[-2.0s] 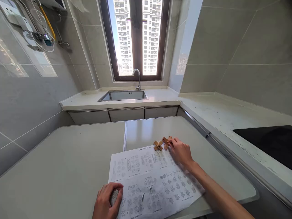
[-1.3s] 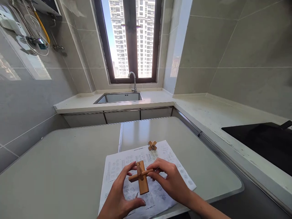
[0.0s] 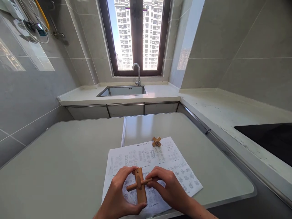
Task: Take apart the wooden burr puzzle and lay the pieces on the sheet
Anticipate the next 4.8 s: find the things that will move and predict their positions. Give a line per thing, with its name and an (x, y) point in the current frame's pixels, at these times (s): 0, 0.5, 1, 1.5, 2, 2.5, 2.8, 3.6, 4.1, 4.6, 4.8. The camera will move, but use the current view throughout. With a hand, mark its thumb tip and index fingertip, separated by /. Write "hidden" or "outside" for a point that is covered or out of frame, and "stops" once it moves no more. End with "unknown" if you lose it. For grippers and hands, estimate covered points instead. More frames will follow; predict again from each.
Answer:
flat wooden piece with slot and side notch: (141, 189) (144, 192) (143, 185) (145, 191) (141, 185) (135, 179) (116, 162) (113, 161) stops
flat wooden piece with closed slot: (139, 182) (141, 180) (145, 183) (144, 177) (141, 177) (142, 193) (145, 181) (135, 182) (122, 189) (100, 180) (98, 173)
flat wooden piece with L-shaped notch: (140, 184) (142, 180) (142, 185) (144, 184) (145, 184) (148, 186) (148, 181) (137, 182) (128, 188) (120, 177) (126, 163)
left hand: (143, 201)/(138, 169) (147, 206)/(141, 172) (140, 191)/(144, 170) (146, 206)/(140, 164) (144, 199)/(139, 168) (139, 190)/(132, 162) (123, 166)/(112, 153) (123, 172)/(139, 170) (118, 180)/(124, 172) (101, 172)/(103, 167) (97, 168)/(96, 161)
right hand: (148, 182)/(146, 182) (151, 179)/(149, 178) (147, 188)/(150, 183) (151, 181)/(155, 188) (153, 181)/(153, 187) (152, 185)/(150, 187) (156, 179)/(156, 184) (146, 178)/(146, 185) (137, 183)/(138, 191) (128, 174)/(130, 180) (133, 161)/(134, 167)

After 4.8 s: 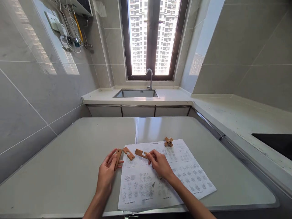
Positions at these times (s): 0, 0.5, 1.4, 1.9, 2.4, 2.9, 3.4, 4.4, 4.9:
flat wooden piece with closed slot: (118, 159) (118, 156) (123, 153) (124, 155) stops
flat wooden piece with L-shaped notch: (142, 154) (134, 148) stops
notched wooden block: (168, 142) (168, 142) (167, 140) (167, 139) (153, 157) (155, 164) (155, 168) (157, 173) (158, 177)
notched wooden block: (168, 142) (168, 142) (167, 140) (167, 139) (153, 156) (154, 165) (155, 168) (158, 173) (158, 176)
notched wooden block: (168, 142) (168, 142) (167, 140) (167, 139) (154, 158) (155, 164) (156, 167) (159, 171) (159, 171)
left hand: (118, 154)/(117, 150) (118, 154)/(116, 145) (127, 155)/(130, 147) (131, 156)/(134, 151) (149, 153)/(158, 157) (159, 169)/(155, 158) (161, 174)/(156, 159) (158, 175)/(158, 161) (160, 182)/(158, 164)
right hand: (148, 153)/(148, 159) (139, 149)/(140, 153) (166, 143)/(165, 141) (169, 141)/(169, 141) (163, 158)/(159, 156) (162, 166)/(159, 163) (161, 171)/(158, 169) (162, 172)/(158, 167) (160, 178)/(159, 178)

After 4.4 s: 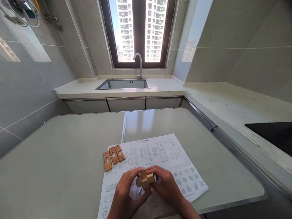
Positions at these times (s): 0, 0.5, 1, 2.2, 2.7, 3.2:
notched wooden block: (145, 179) (145, 185) (145, 184) (143, 179) (137, 179) (124, 198)
notched wooden block: (146, 180) (145, 184) (145, 183) (148, 174) (149, 168) (137, 175)
notched wooden block: (145, 181) (145, 184) (145, 186) (132, 191) stops
left hand: (145, 186)/(143, 171) (146, 196)/(143, 173) (146, 196)/(144, 173) (145, 188)/(139, 167) (141, 186)/(132, 169) (129, 202)/(117, 192)
right hand: (150, 180)/(145, 176) (146, 192)/(145, 191) (148, 192)/(150, 188) (147, 184)/(145, 174) (151, 171)/(149, 166) (140, 179)/(136, 174)

